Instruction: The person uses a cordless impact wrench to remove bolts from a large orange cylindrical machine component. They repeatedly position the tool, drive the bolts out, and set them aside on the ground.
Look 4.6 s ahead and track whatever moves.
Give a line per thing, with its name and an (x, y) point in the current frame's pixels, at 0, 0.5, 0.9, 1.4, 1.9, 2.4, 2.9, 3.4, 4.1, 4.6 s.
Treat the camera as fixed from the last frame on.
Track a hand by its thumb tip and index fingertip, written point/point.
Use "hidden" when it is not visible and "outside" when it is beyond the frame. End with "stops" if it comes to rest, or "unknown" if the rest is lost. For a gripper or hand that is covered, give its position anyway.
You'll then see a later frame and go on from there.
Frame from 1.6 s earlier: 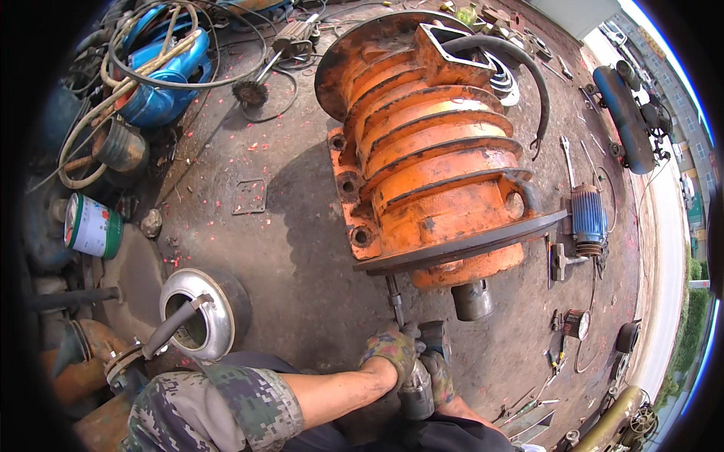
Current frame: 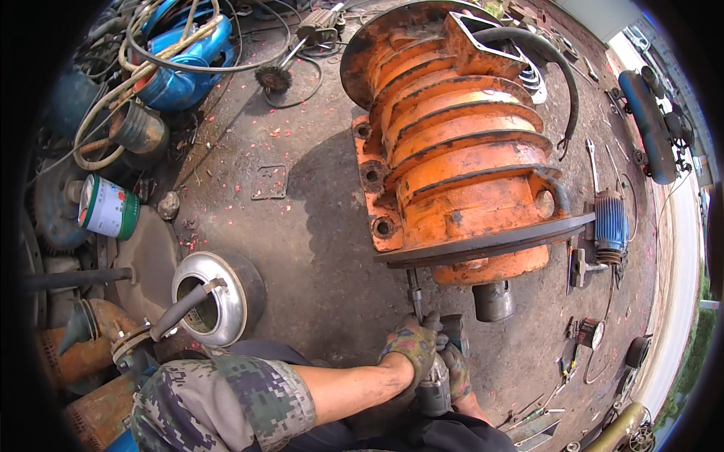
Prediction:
cordless impact wrench: (433, 382) (428, 380) (468, 395) (518, 346) (524, 329) stops
left hand: (435, 316)/(432, 328) (432, 312)/(438, 330) (484, 347)/(477, 360) (540, 243)/(572, 195) (535, 239)/(554, 195) (539, 245)/(550, 198) (535, 242)/(542, 196) (541, 243)/(541, 192) unknown
right hand: (420, 373)/(428, 356) (422, 370)/(428, 350) (443, 379)/(440, 364) (496, 348)/(500, 332) (503, 329)/(500, 315) (495, 329)/(499, 321) (500, 329)/(507, 322) stops

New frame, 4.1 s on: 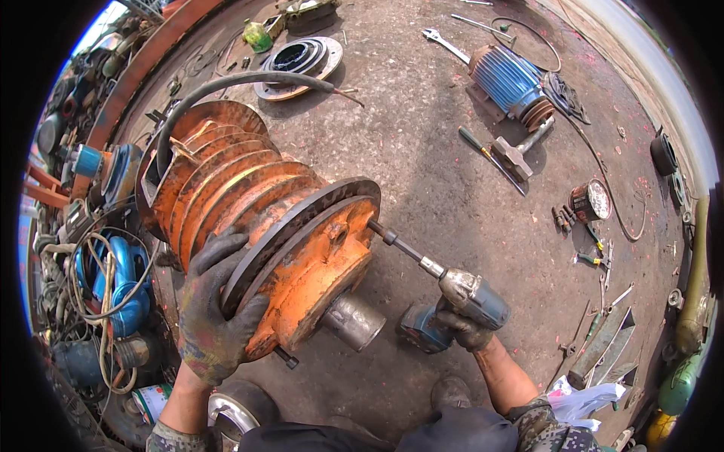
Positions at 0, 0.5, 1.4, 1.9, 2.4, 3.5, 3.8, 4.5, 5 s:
cordless impact wrench: (472, 298) (472, 299) (481, 295) (411, 404) (396, 406) (402, 397) stops
right hand: (437, 317)/(440, 302) (438, 314)/(440, 301) (450, 315)/(448, 296) (411, 408)/(398, 394) (395, 397)/(390, 381) (401, 381)/(396, 374) (401, 383)/(395, 375) (401, 384)/(394, 375) (401, 383)/(389, 369)

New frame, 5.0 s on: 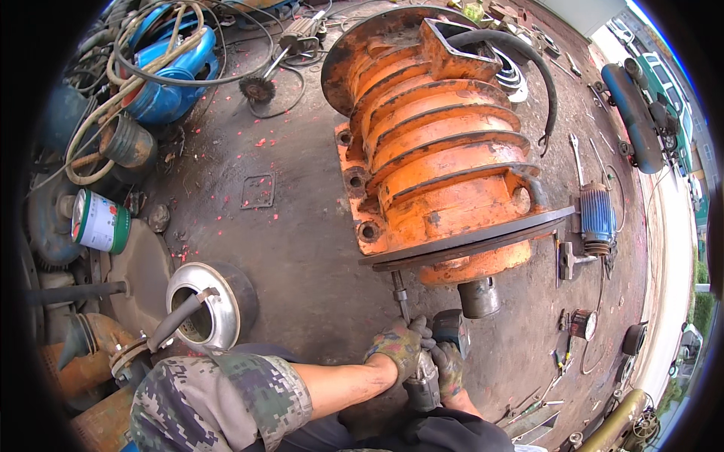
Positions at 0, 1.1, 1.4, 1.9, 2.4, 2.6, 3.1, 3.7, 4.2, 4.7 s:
cordless impact wrench: (423, 379) (514, 350) (506, 341) (498, 353) (497, 349) (491, 353) (492, 349) (494, 350) (497, 347) (499, 347)
socket head bolt: (523, 244) (523, 244) (518, 246) (511, 255) (512, 251) (503, 254) (505, 250) (508, 251) (512, 250) (516, 249)
left hand: (422, 320)/(419, 326) (565, 195)/(567, 178) (549, 171)/(530, 172) (556, 170)/(516, 178) (558, 166)/(512, 173) (557, 165)/(509, 170) (550, 162)/(504, 164) (540, 165)/(508, 166) (511, 178)/(514, 164) (537, 169)/(508, 167)
right hand: (421, 364)/(426, 346) (489, 350)/(492, 336) (485, 341)/(483, 325) (481, 333)/(474, 339) (474, 339)/(475, 335) (466, 344)/(468, 333) (475, 331)/(467, 322) (472, 330)/(467, 321) (477, 328)/(470, 314) (481, 325)/(472, 321)

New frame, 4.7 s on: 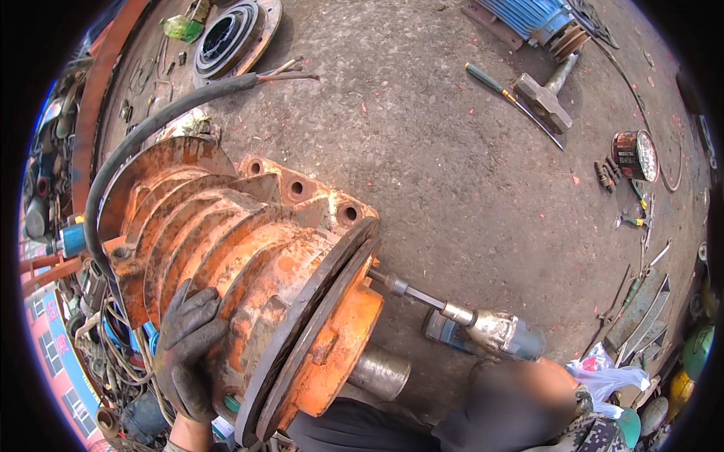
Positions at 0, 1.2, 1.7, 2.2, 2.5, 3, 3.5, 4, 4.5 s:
cordless impact wrench: (505, 334) (508, 309) (502, 319) (522, 374) (455, 405) (432, 400) (423, 407) stops
socket head bolt: (320, 399) (320, 399) (320, 399) (320, 399) (320, 399) (330, 382) (327, 384) (321, 394) (323, 388)
socket head bolt: (390, 281) (398, 293) (382, 301) stops
left hand: (210, 345)/(222, 331) (163, 404)/(171, 362) (436, 277)/(455, 268) (482, 348)/(501, 339) (392, 399)/(417, 391) (372, 386)/(391, 379) (367, 391)/(384, 381) (367, 385)/(393, 385) (368, 383)/(395, 376)
right hand: (460, 332)/(452, 325) (471, 333)/(469, 305) (469, 334)/(467, 307) (486, 385)/(491, 339) (440, 407)/(427, 386) (413, 399)/(401, 383) (411, 402)/(394, 388) (406, 407)/(390, 385) (408, 406)/(391, 381)

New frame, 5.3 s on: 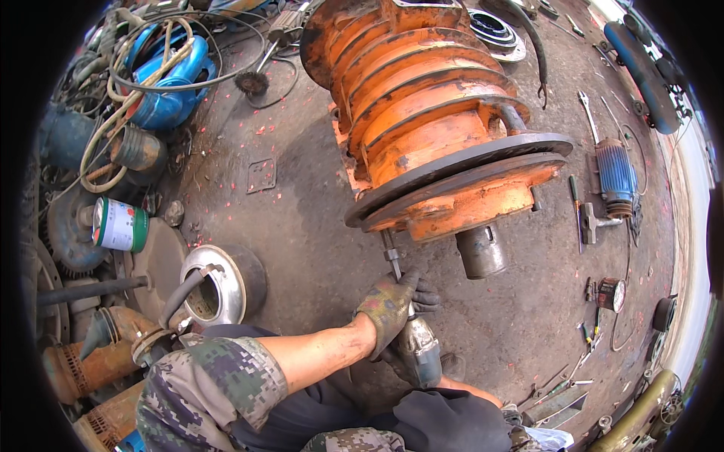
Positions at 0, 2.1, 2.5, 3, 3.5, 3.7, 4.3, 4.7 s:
cordless impact wrench: (420, 348) (537, 290) (536, 292) (537, 293) (539, 293) (544, 296) (440, 361) (417, 347)
left hand: (418, 270)/(424, 289) (537, 222)/(532, 235) (537, 222)/(532, 235) (540, 220)/(535, 235) (536, 218)/(534, 231) (539, 223)/(539, 238) (437, 296)/(442, 311) (411, 277)/(413, 292)
right hand: (370, 351)/(377, 318) (503, 299)/(517, 261) (501, 303)/(516, 264) (501, 297)/(514, 263) (507, 301)/(522, 270) (505, 304)/(518, 274) (400, 355)/(397, 343) (381, 357)/(382, 328)

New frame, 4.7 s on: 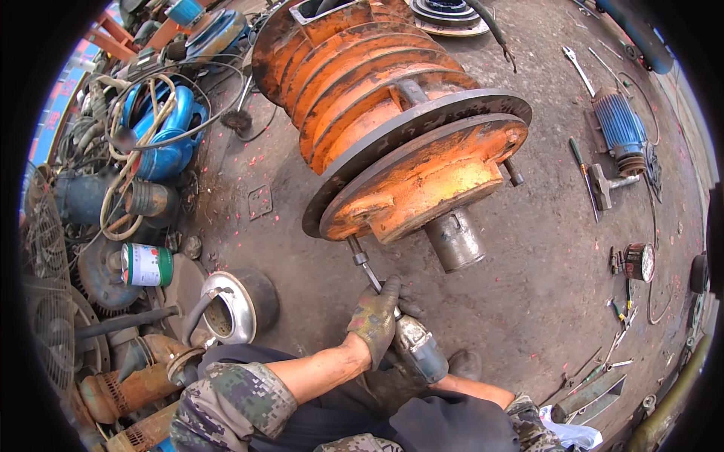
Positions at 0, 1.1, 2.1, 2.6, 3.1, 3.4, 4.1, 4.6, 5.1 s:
cordless impact wrench: (419, 347) (412, 351) (413, 348) (413, 351) (413, 349) (413, 352) (539, 286) (547, 280) (549, 276)
left hand: (399, 277)/(407, 292) (396, 274)/(408, 291) (394, 270)/(405, 287) (398, 274)/(407, 291) (396, 273)/(405, 290) (396, 277)/(408, 299) (539, 210)/(541, 228) (538, 201)/(544, 212) (535, 201)/(539, 210)
right hand: (388, 358)/(387, 330) (389, 355)/(387, 327) (385, 357)/(384, 331) (394, 358)/(385, 333) (395, 351)/(384, 328) (387, 354)/(383, 332) (496, 296)/(509, 264) (514, 287)/(526, 256) (510, 286)/(516, 252)

